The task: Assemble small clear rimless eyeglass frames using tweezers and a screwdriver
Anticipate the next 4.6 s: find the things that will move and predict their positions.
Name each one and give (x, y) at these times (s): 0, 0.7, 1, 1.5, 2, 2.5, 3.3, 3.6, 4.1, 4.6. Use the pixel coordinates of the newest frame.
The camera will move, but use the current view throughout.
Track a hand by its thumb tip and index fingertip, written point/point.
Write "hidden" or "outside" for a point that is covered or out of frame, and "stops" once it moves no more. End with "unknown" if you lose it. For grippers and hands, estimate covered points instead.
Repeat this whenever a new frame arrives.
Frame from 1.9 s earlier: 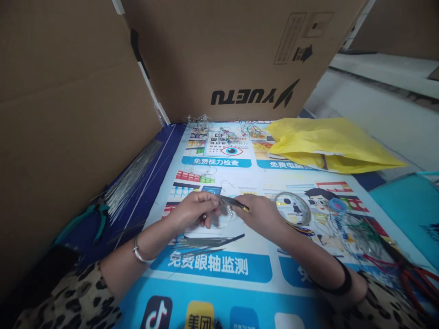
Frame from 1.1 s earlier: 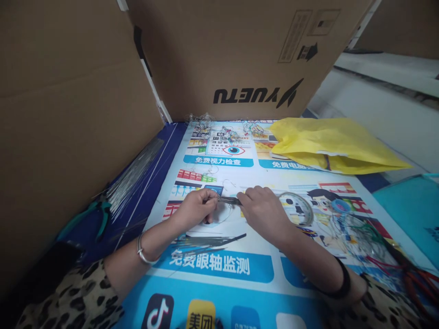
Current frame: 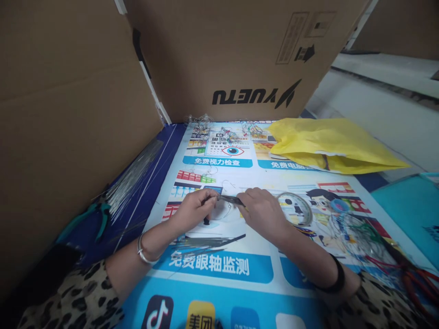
left hand: (215, 201)/(218, 204) (217, 205)/(218, 210) (218, 206)/(220, 210) (217, 206)/(217, 214) (217, 201)/(217, 210) (218, 202)/(219, 205) (219, 204)/(219, 204) (216, 200)/(216, 203) (214, 199)/(218, 195) (213, 201)/(224, 192)

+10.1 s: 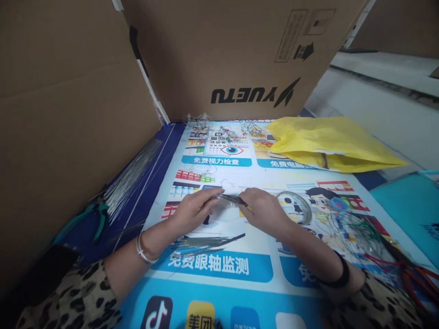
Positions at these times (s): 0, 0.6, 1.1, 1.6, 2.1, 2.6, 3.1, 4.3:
yellow and black needle-nose pliers: (238, 200) (240, 198) (237, 206) (237, 207) (237, 206) (239, 197) (238, 195) (230, 192)
small thin wire frame with clear pieces: (224, 196) (221, 192) (224, 201) (224, 201) (223, 202) (219, 194) (211, 184) (215, 189)
left hand: (215, 201)/(222, 191) (212, 192)/(218, 188) (217, 201)/(225, 200) (218, 202)/(226, 201) (218, 201)/(225, 202) (214, 194)/(217, 195) (208, 187)/(208, 181) (213, 188)/(211, 192)
right hand: (240, 204)/(241, 205) (238, 202)/(241, 204) (236, 209)/(234, 208) (237, 209)/(235, 208) (237, 209)/(236, 209) (239, 201)/(241, 201) (242, 200)/(246, 197) (232, 196)/(236, 194)

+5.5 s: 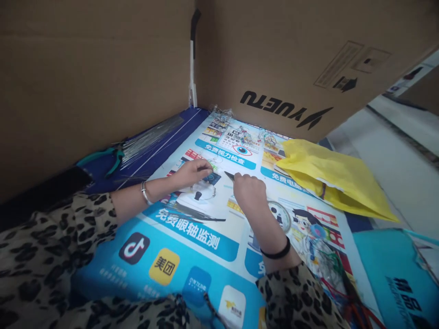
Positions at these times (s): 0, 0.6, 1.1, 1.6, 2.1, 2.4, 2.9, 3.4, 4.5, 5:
yellow and black needle-nose pliers: (233, 177) (223, 176) (225, 175) (219, 178) (219, 180) (224, 180) (224, 183) (227, 182) (222, 185) (222, 184)
small thin wire frame with clear pieces: (215, 169) (210, 168) (207, 166) (209, 171) (211, 176) (211, 175) (211, 179) stops
left hand: (210, 172)/(212, 174) (207, 165)/(206, 169) (203, 165)/(203, 170) (204, 167)/(206, 172) (209, 172)/(210, 177) (203, 177)/(207, 177) (204, 184)/(205, 184) (204, 177)/(204, 180) stops
right hand: (238, 182)/(239, 182) (223, 181)/(227, 179) (219, 178)/(222, 177) (215, 181)/(218, 179) (216, 184)/(216, 181) (223, 183)/(223, 181) (223, 186)/(222, 182) (224, 185)/(223, 181) (221, 188)/(221, 186) (222, 188)/(221, 184)

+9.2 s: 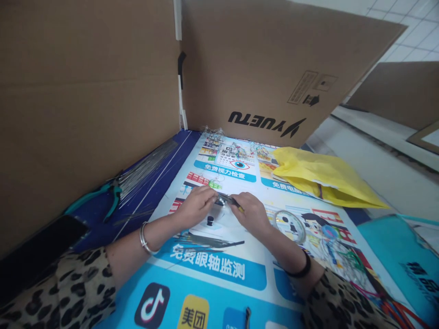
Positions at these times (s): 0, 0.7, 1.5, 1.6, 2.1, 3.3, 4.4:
yellow and black needle-nose pliers: (233, 201) (233, 203) (231, 205) (231, 205) (232, 204) (231, 205) (228, 211)
small thin wire frame with clear pieces: (220, 199) (220, 202) (221, 204) (220, 204) (221, 204) (219, 203) (216, 210)
left hand: (215, 198)/(215, 205) (215, 200)/(214, 207) (216, 204)/(213, 209) (217, 204)/(212, 210) (217, 204)/(217, 208) (213, 203)/(212, 201) (212, 218)/(213, 217)
right hand: (232, 204)/(228, 199) (232, 206)/(227, 200) (229, 208)/(225, 203) (229, 208)/(225, 203) (230, 207)/(226, 202) (231, 208)/(225, 202) (225, 214)/(219, 212)

